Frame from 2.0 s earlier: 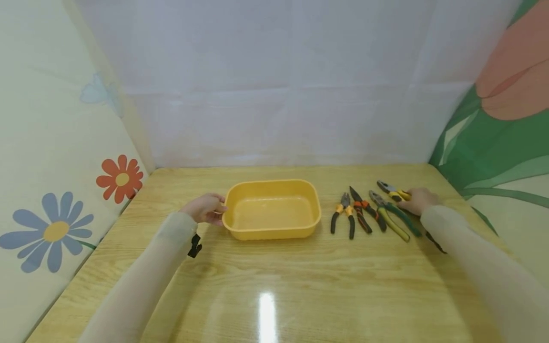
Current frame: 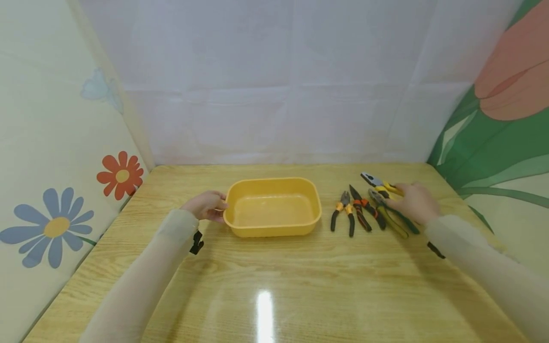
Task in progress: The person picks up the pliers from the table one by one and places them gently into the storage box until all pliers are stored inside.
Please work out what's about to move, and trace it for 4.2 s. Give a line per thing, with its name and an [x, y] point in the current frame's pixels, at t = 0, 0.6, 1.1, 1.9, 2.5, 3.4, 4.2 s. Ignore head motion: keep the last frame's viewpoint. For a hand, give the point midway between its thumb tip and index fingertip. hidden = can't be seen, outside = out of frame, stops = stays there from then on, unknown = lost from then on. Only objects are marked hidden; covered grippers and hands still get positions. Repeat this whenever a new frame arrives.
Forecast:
yellow and black handled pliers: [383, 188] [378, 187] [371, 188] [348, 188] [334, 193] [321, 198] [300, 200]
right hand: [398, 194] [388, 190] [379, 190] [357, 189] [344, 194] [328, 198] [308, 200]

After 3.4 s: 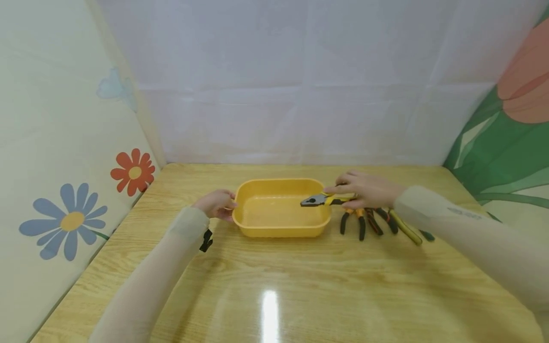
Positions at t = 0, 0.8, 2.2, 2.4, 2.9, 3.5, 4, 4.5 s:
yellow and black handled pliers: [331, 200] [310, 201] [288, 212] [285, 216] [282, 222] [282, 222] [289, 219] [289, 219]
right hand: [339, 200] [318, 202] [294, 214] [291, 216] [288, 221] [286, 224] [301, 210] [319, 207]

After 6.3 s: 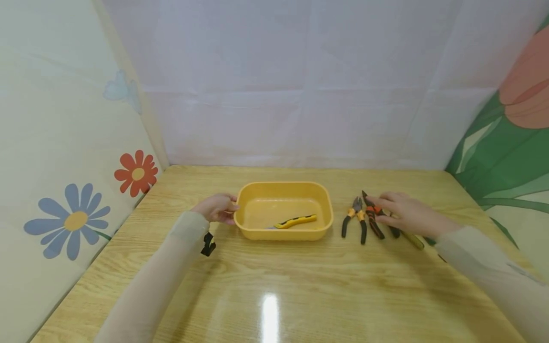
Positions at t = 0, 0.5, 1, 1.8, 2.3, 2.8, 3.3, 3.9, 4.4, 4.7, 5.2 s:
green and olive handled pliers: [409, 229] [409, 229] [409, 229] [409, 229] [401, 218] [400, 217] [401, 215] [400, 212] [392, 199] [381, 196] [365, 193]
right hand: [378, 211] [391, 213] [402, 219] [409, 226] [403, 225] [405, 223] [404, 221] [407, 218] [401, 208] [391, 205] [376, 202]

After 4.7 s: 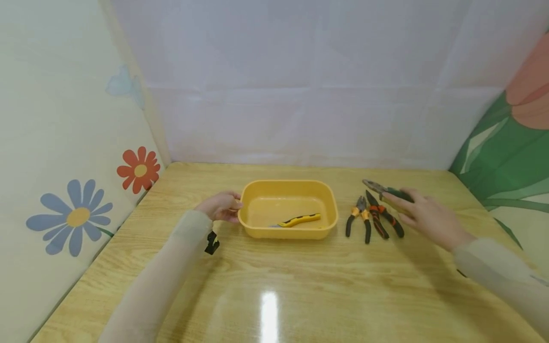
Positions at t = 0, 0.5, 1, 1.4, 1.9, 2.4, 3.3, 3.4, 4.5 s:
green and olive handled pliers: [390, 195] [375, 192] [359, 192] [346, 193] [333, 194] [323, 193] [308, 195] [307, 195] [290, 204]
right hand: [396, 205] [381, 202] [361, 202] [354, 204] [341, 203] [330, 202] [315, 204] [313, 204] [298, 213]

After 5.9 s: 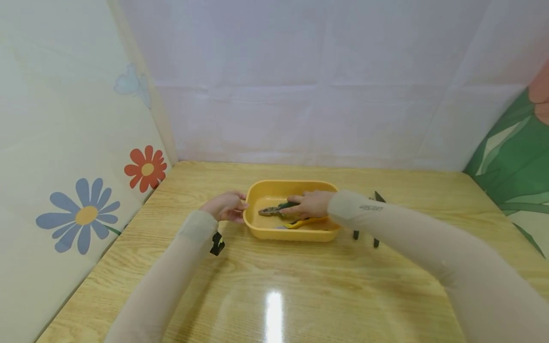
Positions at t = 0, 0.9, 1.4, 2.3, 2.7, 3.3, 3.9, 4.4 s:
right hand: [294, 216] [314, 206] [324, 207] [346, 204] [358, 203] [378, 205] [391, 211] [392, 225]

